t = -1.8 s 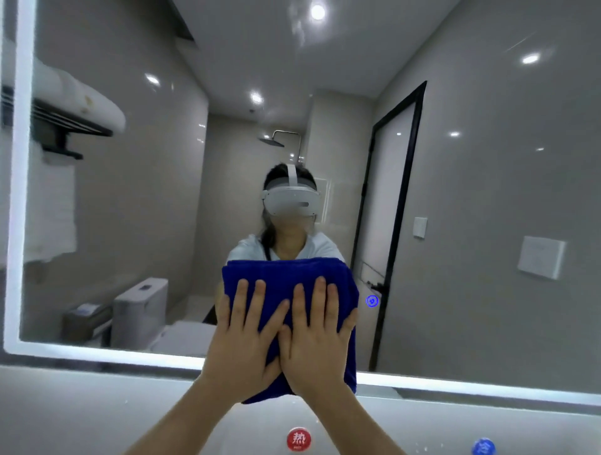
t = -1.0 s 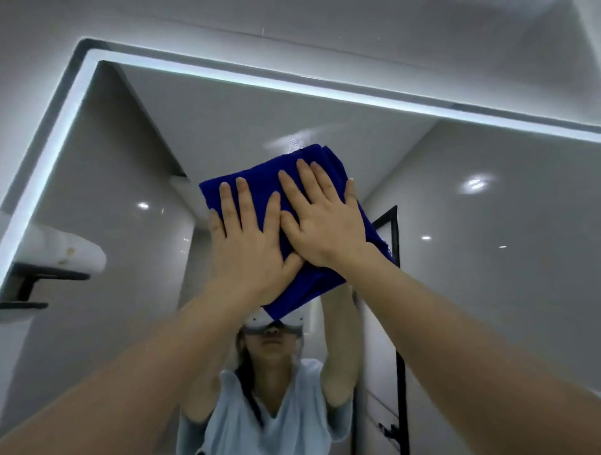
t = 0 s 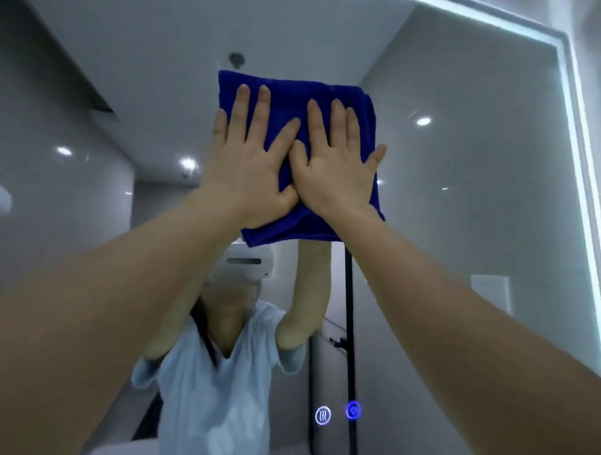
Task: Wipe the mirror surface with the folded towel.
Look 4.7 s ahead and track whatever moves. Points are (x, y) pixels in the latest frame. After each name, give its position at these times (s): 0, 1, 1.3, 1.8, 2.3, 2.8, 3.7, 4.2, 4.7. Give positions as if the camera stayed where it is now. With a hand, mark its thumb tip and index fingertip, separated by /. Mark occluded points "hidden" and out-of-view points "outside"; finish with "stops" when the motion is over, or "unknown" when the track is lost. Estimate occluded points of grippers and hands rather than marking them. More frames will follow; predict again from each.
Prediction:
folded blue towel: (300, 159) outside outside (443, 351) (386, 168) (365, 80) (517, 132) (556, 183) (578, 282)
left hand: (302, 179)/(294, 110) outside outside (437, 365)/(425, 304) (397, 177)/(364, 127) (377, 80)/(349, 30) (537, 133)/(536, 89) (578, 183)/(579, 144) (593, 288)/(586, 249)
right hand: (301, 138)/(314, 97) outside outside/(418, 434) (436, 338)/(437, 295) (383, 147)/(382, 110) (368, 47)/(355, 13) (536, 115)/(537, 89) (575, 170)/(579, 145) (593, 275)/(592, 248)

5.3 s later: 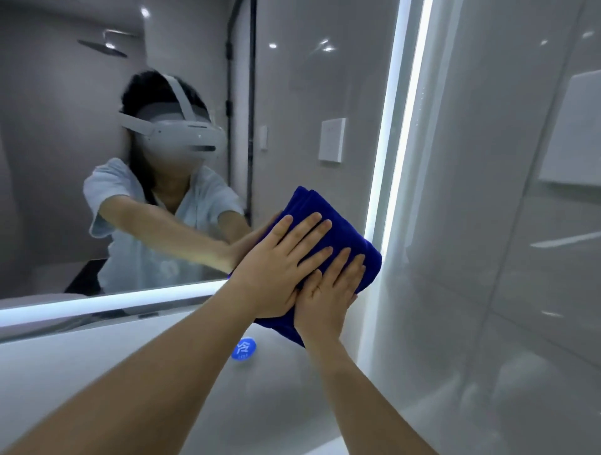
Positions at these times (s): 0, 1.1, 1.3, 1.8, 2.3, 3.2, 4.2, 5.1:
folded blue towel: (310, 265) outside outside outside outside hidden outside outside
left hand: (309, 275)/(317, 246) outside outside outside unknown
right hand: (323, 269)/(351, 249) outside outside outside unknown

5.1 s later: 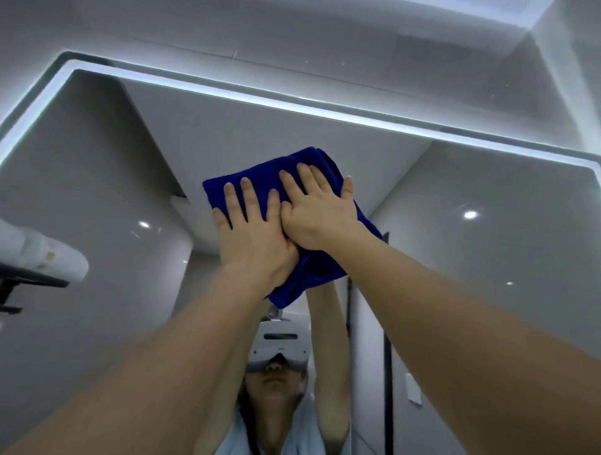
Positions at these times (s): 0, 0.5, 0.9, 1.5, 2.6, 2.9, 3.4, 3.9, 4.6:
folded blue towel: (289, 223) (441, 280) (582, 320) outside outside (301, 358) outside outside outside
left hand: (297, 224)/(270, 177) (467, 277)/(438, 226) outside/(585, 267) outside outside/(519, 399) (287, 372)/(291, 304) outside outside outside
right hand: (283, 195)/(283, 166) (450, 251)/(445, 218) (593, 297)/(588, 263) outside (501, 444)/(531, 400) (286, 342)/(321, 290) outside outside outside

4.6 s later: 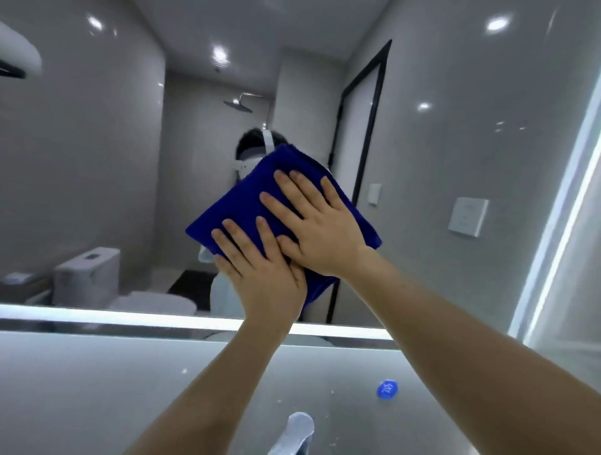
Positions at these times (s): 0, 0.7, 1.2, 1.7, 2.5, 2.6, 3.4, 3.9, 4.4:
folded blue towel: (284, 233) (479, 310) (484, 308) (464, 105) outside outside outside outside outside
left hand: (286, 245)/(250, 217) (480, 314)/(492, 281) (485, 300)/(509, 275) (460, 102)/(502, 58) outside outside outside outside outside
right hand: (279, 230)/(270, 194) (490, 312)/(501, 288) (492, 302)/(505, 287) (475, 91)/(516, 72) outside outside outside outside outside/(1, 274)

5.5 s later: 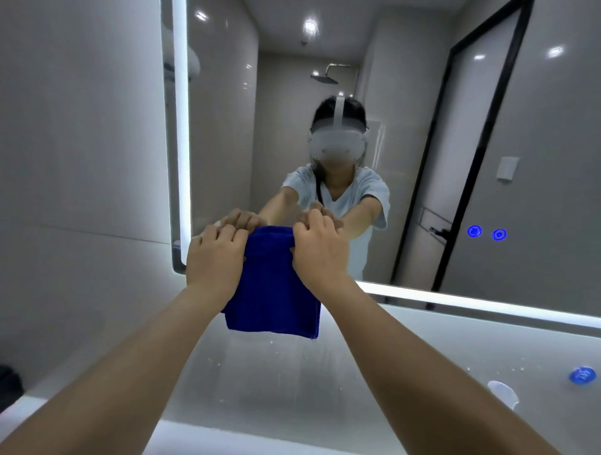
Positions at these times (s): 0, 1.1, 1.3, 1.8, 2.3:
folded blue towel: (272, 281) outside outside outside outside
left hand: (242, 240)/(242, 229) outside outside outside outside
right hand: (297, 234)/(299, 235) outside outside outside outside

